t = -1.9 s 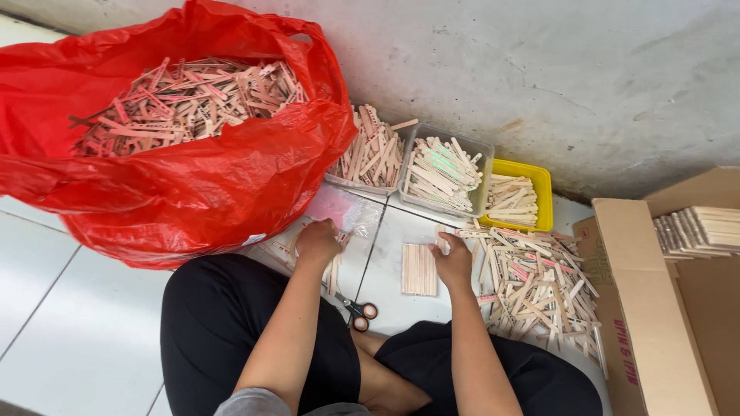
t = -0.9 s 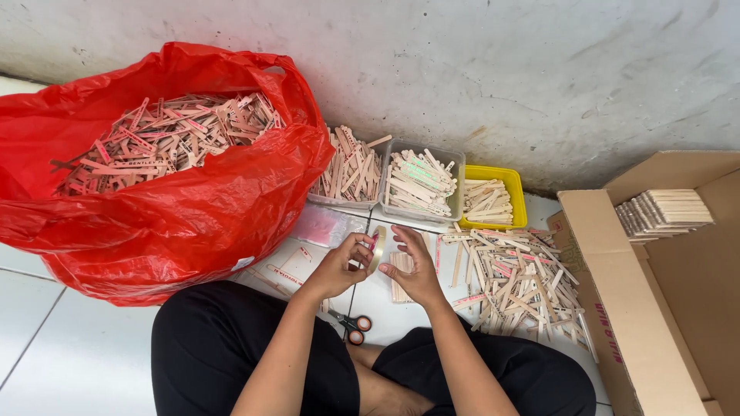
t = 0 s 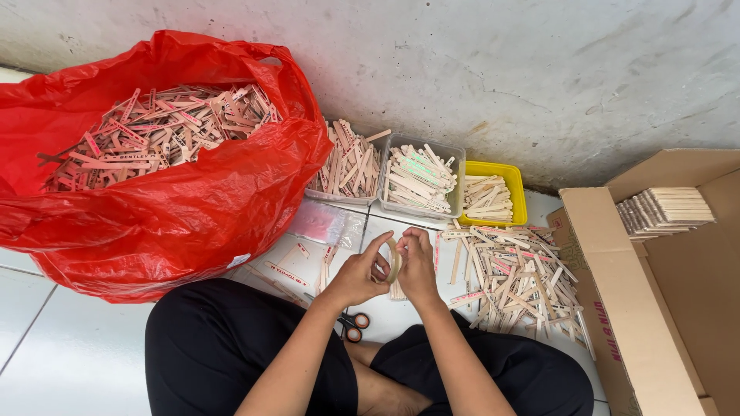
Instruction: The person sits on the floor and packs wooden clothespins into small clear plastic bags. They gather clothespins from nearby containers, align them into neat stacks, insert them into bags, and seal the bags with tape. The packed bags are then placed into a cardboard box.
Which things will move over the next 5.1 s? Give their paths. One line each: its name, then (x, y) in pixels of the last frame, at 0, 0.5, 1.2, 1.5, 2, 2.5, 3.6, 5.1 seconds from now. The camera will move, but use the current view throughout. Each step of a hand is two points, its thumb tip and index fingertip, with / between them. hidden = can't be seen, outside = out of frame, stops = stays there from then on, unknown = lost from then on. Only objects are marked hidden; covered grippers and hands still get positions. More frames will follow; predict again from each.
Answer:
roll of clear tape: (393, 261) (378, 289) (361, 255) (353, 247) (347, 269) (352, 282) (309, 280) (309, 280)
black and orange scissors: (350, 324) (350, 324) (344, 319) (358, 312) (419, 279) (414, 278) (366, 323) (366, 323)
clear bag of stacked wooden sticks: (399, 284) (399, 284) (399, 284) (399, 284) (399, 284) (399, 284) (405, 276) (401, 252)
left hand: (385, 288)/(392, 239) (383, 278)/(390, 245) (360, 247)/(365, 211) (349, 245)/(355, 207) (349, 256)/(366, 224) (357, 268)/(377, 241) (343, 261)/(359, 225) (390, 240)/(383, 217)
right hand: (402, 245)/(401, 251) (399, 244)/(400, 248) (353, 342)/(357, 327) (376, 319)/(369, 301) (426, 295)/(416, 274) (421, 292)/(411, 274) (412, 268)/(419, 260) (417, 239)/(415, 234)

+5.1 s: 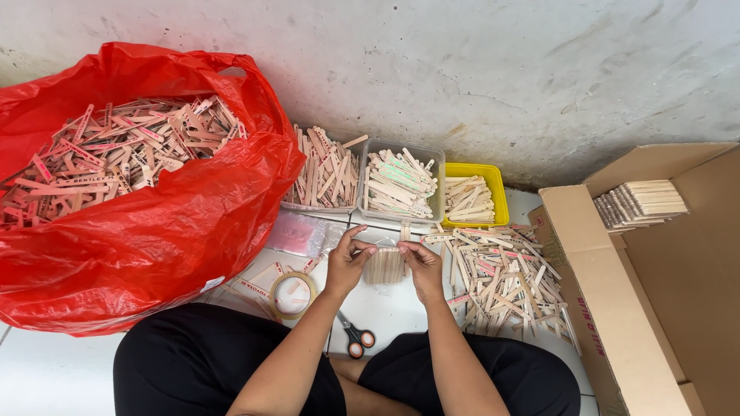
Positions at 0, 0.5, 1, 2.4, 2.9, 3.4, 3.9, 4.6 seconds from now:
clear bag of stacked wooden sticks: (384, 265) (384, 262) (386, 253) (385, 236) (383, 237) (382, 237) (381, 240) (380, 243)
left hand: (374, 249)/(365, 226) (374, 248)/(367, 226) (376, 250)/(375, 248) (372, 240)/(352, 223) (368, 245)/(359, 221) (365, 243)/(357, 220) (367, 242)/(380, 234) (391, 258)/(391, 246)
right hand: (401, 246)/(399, 241) (398, 246)/(401, 234) (403, 244)/(402, 247) (395, 246)/(404, 242) (394, 247)/(399, 241) (386, 251)/(387, 248) (390, 251)/(390, 246) (392, 250)/(392, 246)

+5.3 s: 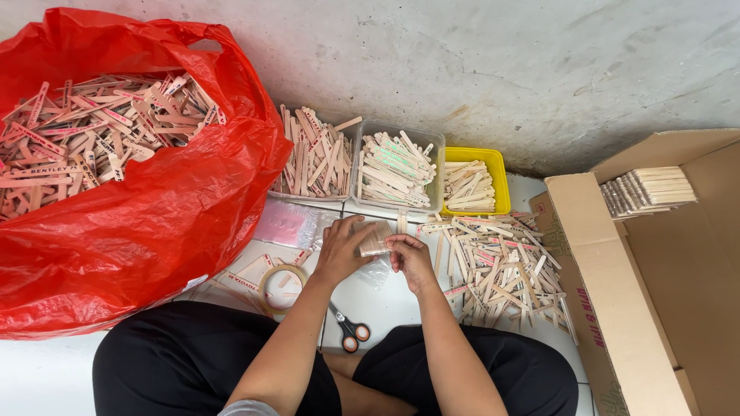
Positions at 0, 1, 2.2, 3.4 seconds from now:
left hand: (373, 258)/(378, 227) (379, 247)/(379, 246) (374, 236)/(367, 225) (375, 246)/(377, 236)

